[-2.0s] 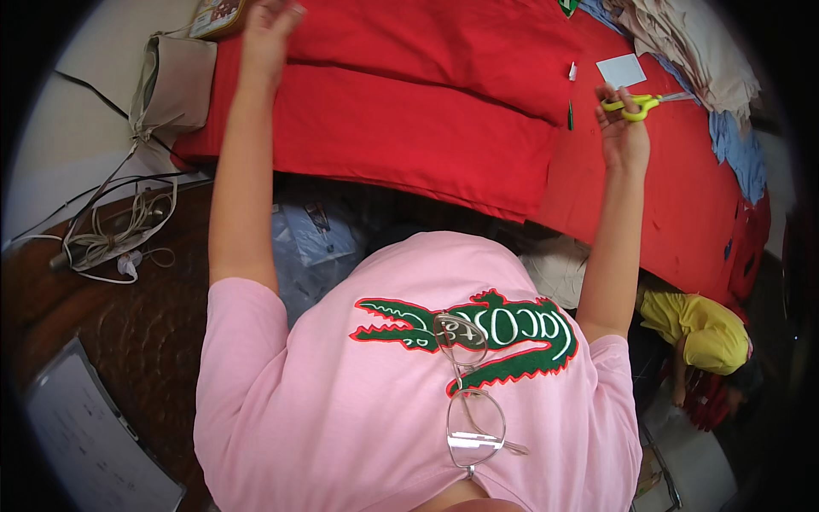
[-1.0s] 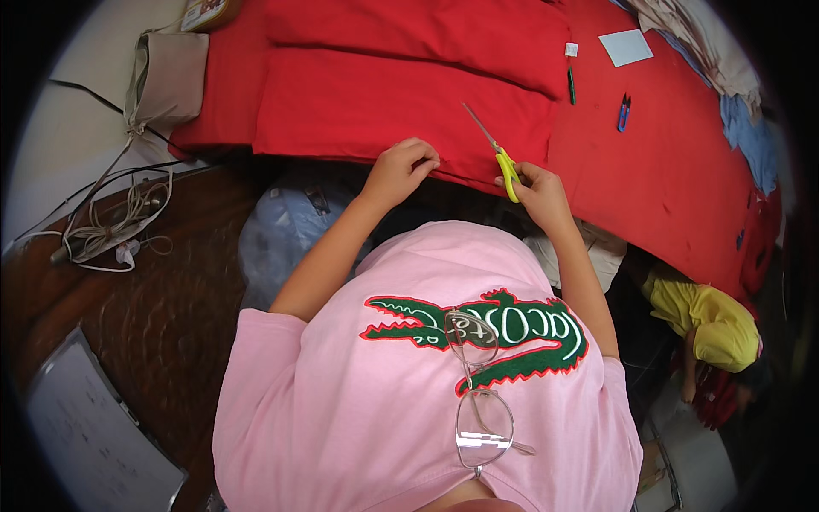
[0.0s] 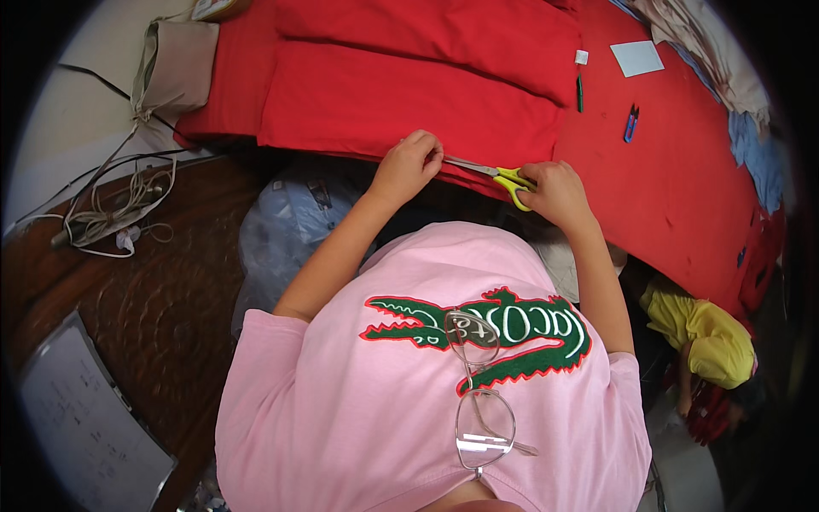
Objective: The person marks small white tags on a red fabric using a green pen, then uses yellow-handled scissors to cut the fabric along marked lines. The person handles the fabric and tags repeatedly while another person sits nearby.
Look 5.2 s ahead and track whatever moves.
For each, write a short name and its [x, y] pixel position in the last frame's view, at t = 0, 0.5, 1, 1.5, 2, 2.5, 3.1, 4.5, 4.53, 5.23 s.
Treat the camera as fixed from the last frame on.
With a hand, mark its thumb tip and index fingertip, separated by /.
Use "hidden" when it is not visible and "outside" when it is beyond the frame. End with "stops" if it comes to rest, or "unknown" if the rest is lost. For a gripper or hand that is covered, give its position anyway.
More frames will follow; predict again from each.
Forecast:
yellow-handled scissors: [500, 175] [499, 177] [552, 151] [523, 174] [497, 129] [498, 125] [489, 135] [478, 138] [478, 137] [472, 133]
red fabric piece with white tag: [412, 109] [412, 107] [411, 109] [412, 112] [404, 92] [405, 83] [404, 83] [397, 85] stops
left hand: [439, 156]/[436, 152] [439, 159]/[436, 154] [442, 207]/[436, 203] [446, 168]/[446, 174] [405, 83]/[399, 78] [453, 103]/[443, 69] [457, 121]/[432, 65] [441, 116]/[416, 73] [442, 116]/[416, 73] [433, 116]/[405, 75]
right hand: [522, 192]/[525, 177] [521, 194]/[523, 180] [545, 181]/[558, 172] [533, 196]/[541, 182] [494, 154]/[502, 158] [504, 155]/[521, 144] [495, 167]/[511, 154] [485, 170]/[498, 159] [483, 169]/[498, 157] [479, 165]/[492, 158]

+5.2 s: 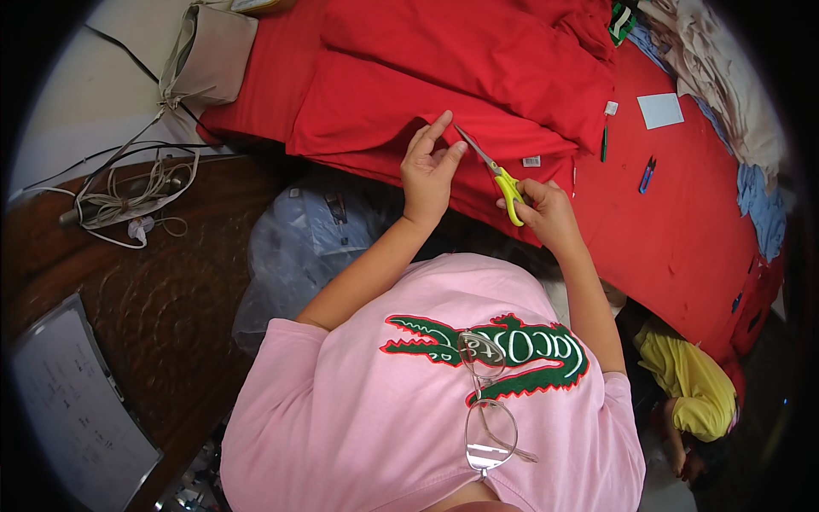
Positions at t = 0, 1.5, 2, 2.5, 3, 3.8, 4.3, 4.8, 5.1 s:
yellow-handled scissors: [499, 174] [479, 165] [464, 158] [458, 158] [451, 155] [440, 152] [428, 145] stops
red fabric piece with white tag: [431, 113] [428, 110] [424, 109] [423, 108] [421, 108] [421, 108] [417, 106] stops
left hand: [466, 154]/[445, 109] [448, 153]/[413, 107] [441, 155]/[399, 103] [422, 144]/[391, 102] [417, 143]/[382, 103] [401, 139]/[366, 102] [402, 141]/[362, 97] [386, 133]/[347, 93] [380, 134]/[343, 96]
right hand: [502, 206]/[515, 200] [488, 194]/[498, 188] [476, 189]/[488, 177] [465, 192]/[482, 179] [460, 186]/[473, 178] [447, 182]/[463, 176] [439, 175]/[455, 168] [425, 174]/[441, 163] [430, 166]/[442, 159]

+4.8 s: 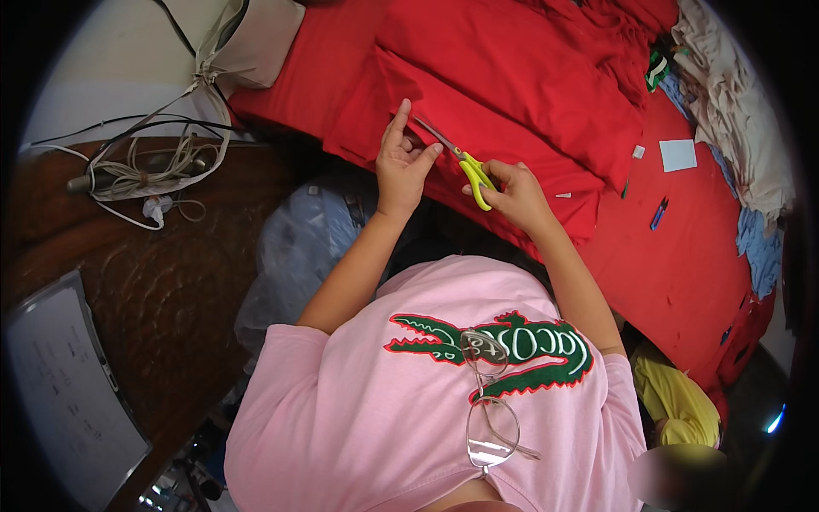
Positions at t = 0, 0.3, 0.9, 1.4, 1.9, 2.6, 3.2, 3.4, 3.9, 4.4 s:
yellow-handled scissors: [465, 160] [470, 159] [533, 192] [579, 230] [551, 214] [573, 227] [596, 264] [611, 227] [630, 224] [623, 241]
red fabric piece with white tag: [465, 123] [465, 123] [469, 141] [464, 147] [470, 154] [468, 151] [472, 161] [480, 148] [516, 86] [516, 86]
red fabric piece with white tag: hidden hidden hidden hidden hidden hidden hidden hidden [482, 165] [499, 170]
left hand: [438, 147]/[405, 100] [432, 147]/[398, 102] [444, 180]/[431, 140] [325, 134]/[339, 117] [351, 130]/[353, 124] [330, 138]/[326, 125] [326, 135]/[328, 127] [335, 96]/[332, 95] [461, 178]/[472, 165] [449, 196]/[454, 183]
right hand: [469, 192]/[483, 183] [474, 185]/[485, 179] [537, 210]/[546, 198] [569, 243]/[584, 241] [535, 229]/[564, 222] [560, 234]/[580, 233] [579, 269]/[588, 268] [607, 245]/[610, 247] [610, 225]/[619, 225] [601, 248]/[601, 251]

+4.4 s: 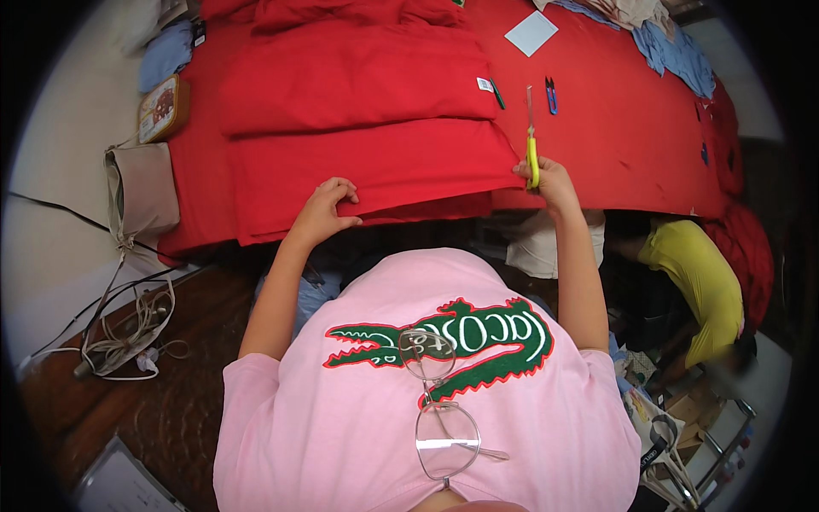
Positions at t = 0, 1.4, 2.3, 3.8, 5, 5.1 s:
yellow-handled scissors: [531, 145] [518, 173] [428, 177] [410, 186] [393, 188] [392, 188]
red fabric piece with white tag: [374, 169] [352, 169] [357, 169] [355, 161] stops
left hand: [355, 218]/[351, 205] [297, 223]/[297, 225] [397, 196]/[368, 188] [380, 200]/[339, 183] [365, 201]/[322, 186] [364, 201]/[321, 187]
right hand: [515, 165]/[519, 168] [504, 187]/[512, 176] [452, 192]/[454, 176] [434, 202]/[437, 182] [415, 206]/[418, 187] [416, 206]/[416, 188]

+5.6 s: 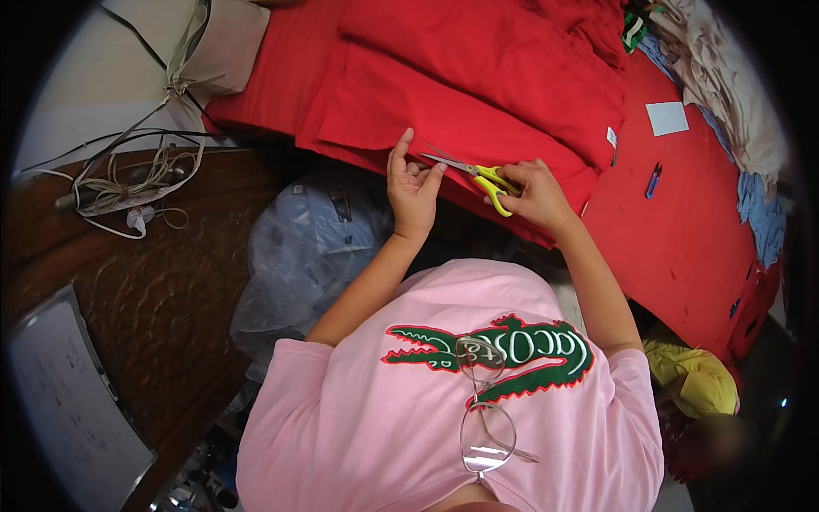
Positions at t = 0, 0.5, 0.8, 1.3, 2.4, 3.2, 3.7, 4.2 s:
yellow-handled scissors: [479, 173] [478, 172] [464, 164] [461, 162] [622, 196] [620, 222] [580, 202] [544, 197]
red fabric piece with white tag: [454, 124] [453, 124] [452, 122] [449, 123] [467, 133] [512, 74] stops
red fabric piece with white tag: hidden hidden hidden hidden [440, 187] [451, 150] [452, 137] [450, 138]
left hand: [442, 167]/[412, 131] [436, 159]/[406, 128] [435, 162]/[403, 125] [433, 162]/[396, 124] [323, 75]/[328, 70] [468, 209]/[469, 200] [465, 145]/[464, 135] [498, 149]/[498, 130]
right hand: [490, 201]/[501, 183] [492, 198]/[495, 187] [478, 192]/[488, 178] [477, 185]/[482, 178] [596, 212]/[600, 209] [600, 227]/[595, 229] [568, 224]/[566, 227] [540, 225]/[548, 226]

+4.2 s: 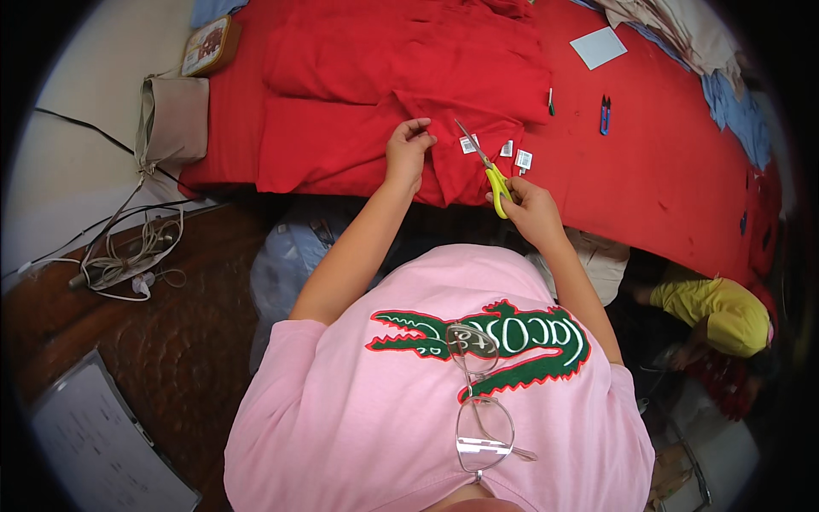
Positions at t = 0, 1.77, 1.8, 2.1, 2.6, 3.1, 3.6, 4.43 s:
yellow-handled scissors: [490, 169] [475, 174] [475, 175] [476, 172] [470, 167] [468, 169] [467, 168] [472, 148]
left hand: [435, 138]/[430, 120] [448, 156]/[428, 116] [448, 158]/[428, 118] [448, 155]/[429, 116] [442, 152]/[420, 113] [443, 156]/[416, 115] [435, 151]/[408, 113] [436, 158]/[399, 118]
right hand: [493, 197]/[505, 196] [479, 204]/[494, 198] [479, 204]/[493, 199] [481, 201]/[491, 198] [474, 197]/[488, 189] [475, 197]/[488, 194] [474, 198]/[490, 193] [466, 178]/[477, 181]

